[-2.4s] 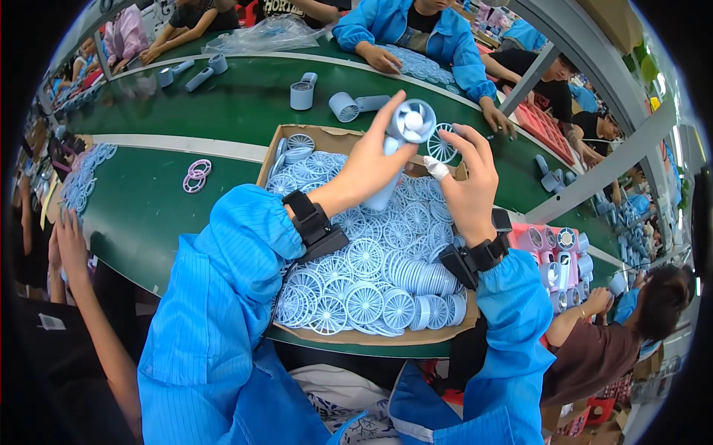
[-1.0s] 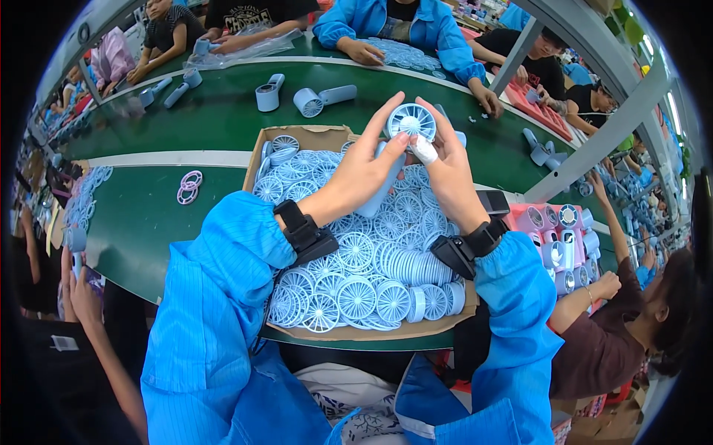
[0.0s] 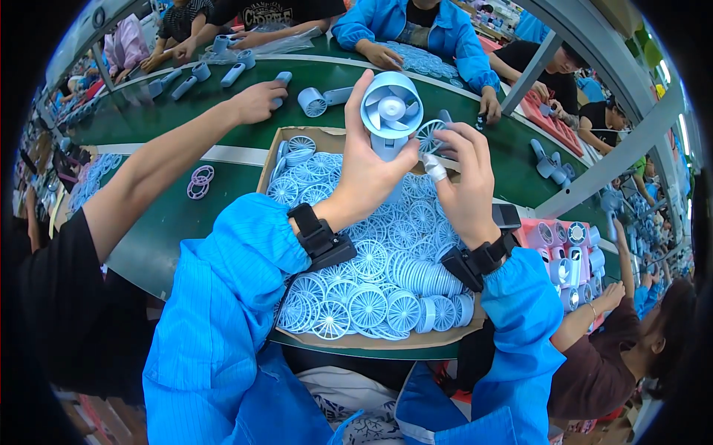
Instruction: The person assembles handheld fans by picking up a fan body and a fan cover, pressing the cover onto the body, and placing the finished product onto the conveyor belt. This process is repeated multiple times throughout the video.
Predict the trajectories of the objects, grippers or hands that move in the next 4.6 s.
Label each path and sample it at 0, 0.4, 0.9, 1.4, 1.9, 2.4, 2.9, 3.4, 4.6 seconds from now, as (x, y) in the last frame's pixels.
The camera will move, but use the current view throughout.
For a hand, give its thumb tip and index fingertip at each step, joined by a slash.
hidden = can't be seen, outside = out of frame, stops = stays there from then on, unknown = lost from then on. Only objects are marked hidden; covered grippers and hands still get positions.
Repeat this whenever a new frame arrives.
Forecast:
light blue handheld fan body: (391, 125) (401, 130) (415, 151) (414, 154) (432, 160) (428, 161) (422, 160) (454, 154) hidden
round blue spoked fan cover: (433, 137) (440, 137) (430, 140) (428, 143) (434, 147) (437, 138) (435, 143) (452, 150) hidden
left hand: (414, 144)/(369, 76) (423, 151)/(381, 79) (423, 175)/(407, 110) (421, 177)/(405, 113) (428, 179)/(411, 119) (429, 151)/(420, 107) (429, 153)/(431, 114) (445, 176)/(440, 119) (412, 177)/(417, 168)
right hand: (431, 162)/(440, 133) (429, 162)/(441, 127) (429, 166)/(437, 133) (426, 169)/(432, 135) (435, 171)/(436, 140) (442, 151)/(444, 120) (453, 149)/(443, 126) (470, 140)/(454, 127) (464, 142)/(458, 127)

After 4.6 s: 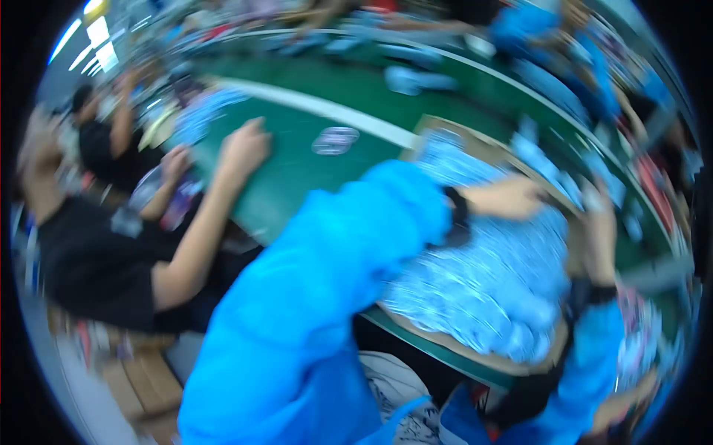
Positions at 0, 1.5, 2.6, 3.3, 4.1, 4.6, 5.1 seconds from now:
light blue handheld fan body: hidden (485, 136) (510, 144) (526, 152) (536, 185) (535, 184) (531, 196)
round blue spoked fan cover: hidden (510, 229) (558, 183) (573, 175) stops
left hand: (537, 207)/(542, 200) (517, 151)/(530, 157) (555, 172)/(544, 115) (566, 177)/(543, 107) (555, 199)/(565, 144) (554, 199)/(566, 144) (559, 207)/(566, 154)
right hand: (588, 190)/(585, 172) (504, 247)/(508, 229) (564, 189)/(563, 177) (564, 197)/(577, 167) (563, 200)/(575, 177) (562, 201)/(573, 179) (568, 195)/(572, 174)

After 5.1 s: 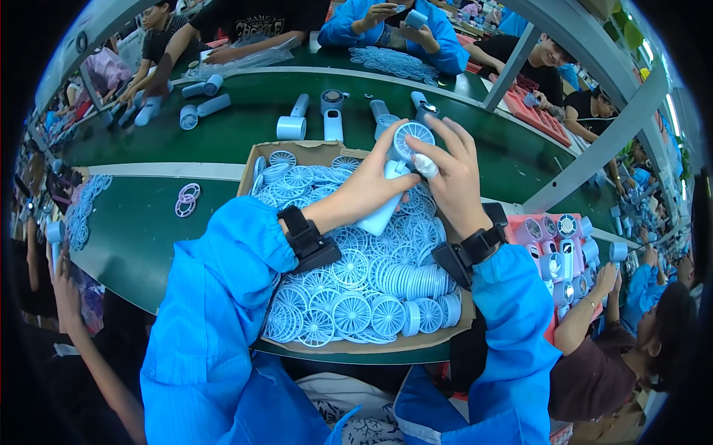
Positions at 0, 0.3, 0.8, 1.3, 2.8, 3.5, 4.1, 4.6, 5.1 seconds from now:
light blue handheld fan body: (398, 172) (391, 169) (373, 165) (525, 155) stops
light blue handheld fan body: (383, 117) (383, 117) (383, 117) (383, 117) (365, 108) (338, 115) (390, 135) (388, 139) (386, 159)
round blue spoked fan cover: hidden hidden hidden hidden (364, 217) (380, 168) (423, 147) (424, 137) (413, 145)
left hand: (412, 174)/(404, 120) (408, 150)/(411, 117) (408, 150)/(402, 120) (346, 139)/(349, 139) (347, 146)/(363, 139) (334, 96)/(344, 98) (412, 148)/(374, 80) (410, 153)/(361, 83) (400, 157)/(379, 106)
right hand: (419, 158)/(414, 136) (424, 147)/(416, 123) (415, 146)/(406, 135) (367, 218)/(355, 201) (362, 232)/(351, 216) (386, 172)/(383, 156) (424, 156)/(437, 131) (411, 162)/(425, 130) (409, 166)/(421, 132)

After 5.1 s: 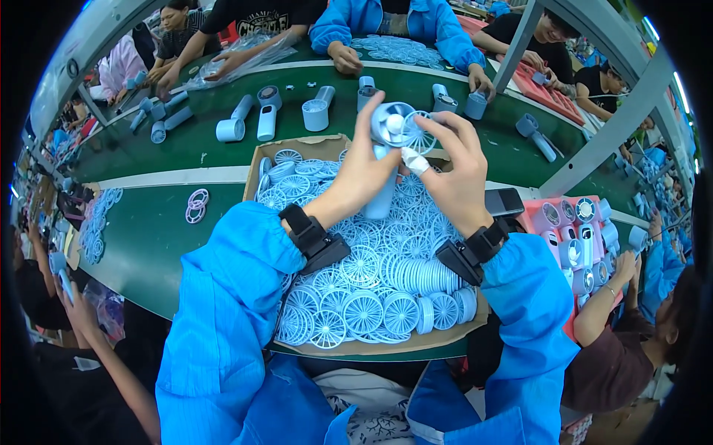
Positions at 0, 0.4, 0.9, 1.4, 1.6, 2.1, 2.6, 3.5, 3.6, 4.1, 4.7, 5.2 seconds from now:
light blue handheld fan body: (388, 150) (399, 155) (399, 154) (402, 161) (407, 158) (391, 152) (524, 154) hidden hidden hidden hidden hidden
round blue spoked fan cover: (417, 132) (416, 132) (414, 132) (416, 132) (420, 132) (384, 117) hidden hidden hidden hidden hidden hidden
light blue handheld fan body: hidden hidden hidden hidden hidden hidden hidden (480, 140) (480, 140) (481, 134) (371, 132) (389, 135)
left hand: (404, 146)/(378, 94) (410, 157)/(395, 100) (409, 160)/(395, 101) (420, 158)/(405, 103) (415, 147)/(403, 100) (400, 135)/(389, 109) (398, 166)/(402, 163) (385, 184)/(388, 175) (386, 184)/(390, 175) (405, 183)/(410, 175) (395, 135)/(398, 139) (404, 130)/(378, 95)
right hand: (415, 154)/(423, 117) (411, 159)/(415, 122) (411, 159)/(414, 124) (415, 149)/(422, 108) (424, 144)/(421, 108) (408, 148)/(401, 145) (449, 142)/(452, 121) (406, 221)/(395, 193) (405, 218)/(396, 192) (474, 149)/(470, 142) (429, 205)/(409, 179) (429, 222)/(421, 207)

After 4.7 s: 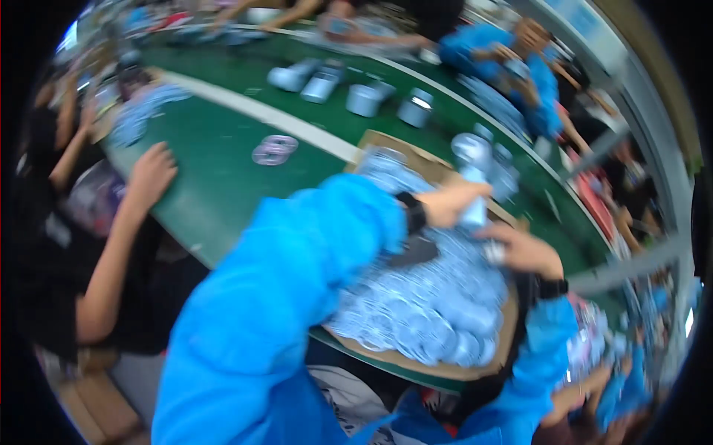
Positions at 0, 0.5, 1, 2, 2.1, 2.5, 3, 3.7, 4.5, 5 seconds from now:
light blue handheld fan body: (472, 176) (489, 187) (492, 175) (488, 174) (488, 176) (485, 202) (485, 202) (490, 205) (487, 213) (534, 203)
round blue spoked fan cover: hidden (473, 266) (526, 185) (516, 188) (517, 189) (508, 190) (509, 192) (512, 190) (513, 199) (546, 197)
left hand: (491, 190)/(489, 194) (504, 192)/(492, 148) (510, 183)/(487, 127) (514, 191)/(496, 125) (512, 189)/(492, 125) (495, 204)/(502, 149) (491, 205)/(503, 154) (501, 211)/(506, 164) (513, 198)/(518, 181) (487, 196)/(483, 179)
right hand: (492, 261)/(481, 230) (478, 274)/(476, 258) (532, 196)/(517, 186) (510, 207)/(523, 184) (508, 207)/(522, 183) (503, 212)/(518, 187) (501, 214)/(513, 187) (507, 211)/(515, 183) (528, 196)/(518, 187) (531, 207)/(523, 198)

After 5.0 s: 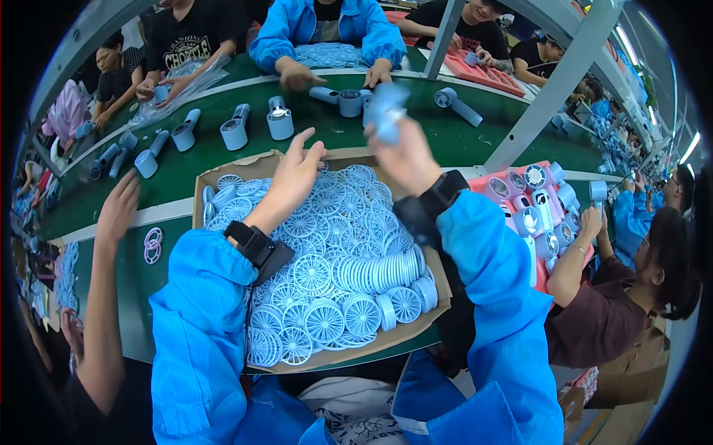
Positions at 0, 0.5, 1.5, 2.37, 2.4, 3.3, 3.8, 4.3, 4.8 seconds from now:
light blue handheld fan body: (387, 112) (449, 113) stops
round blue spoked fan cover: hidden hidden hidden (348, 191) (348, 190) (346, 172) (346, 176) (342, 182) (338, 182)
left hand: (321, 147)/(314, 133) (331, 186)/(334, 181) (327, 194)/(324, 182) (340, 200)/(337, 186) (339, 201)/(336, 187) (331, 183)/(326, 173) (328, 186)/(325, 179) (346, 141)/(347, 122) (351, 151)/(364, 132)
right hand: (380, 119)/(367, 117) (336, 194)/(328, 169) (348, 207)/(334, 178) (351, 210)/(342, 183) (351, 210)/(341, 183) (339, 177)/(334, 168) (340, 181)/(335, 173) (345, 188)/(333, 181) (342, 188)/(327, 185)

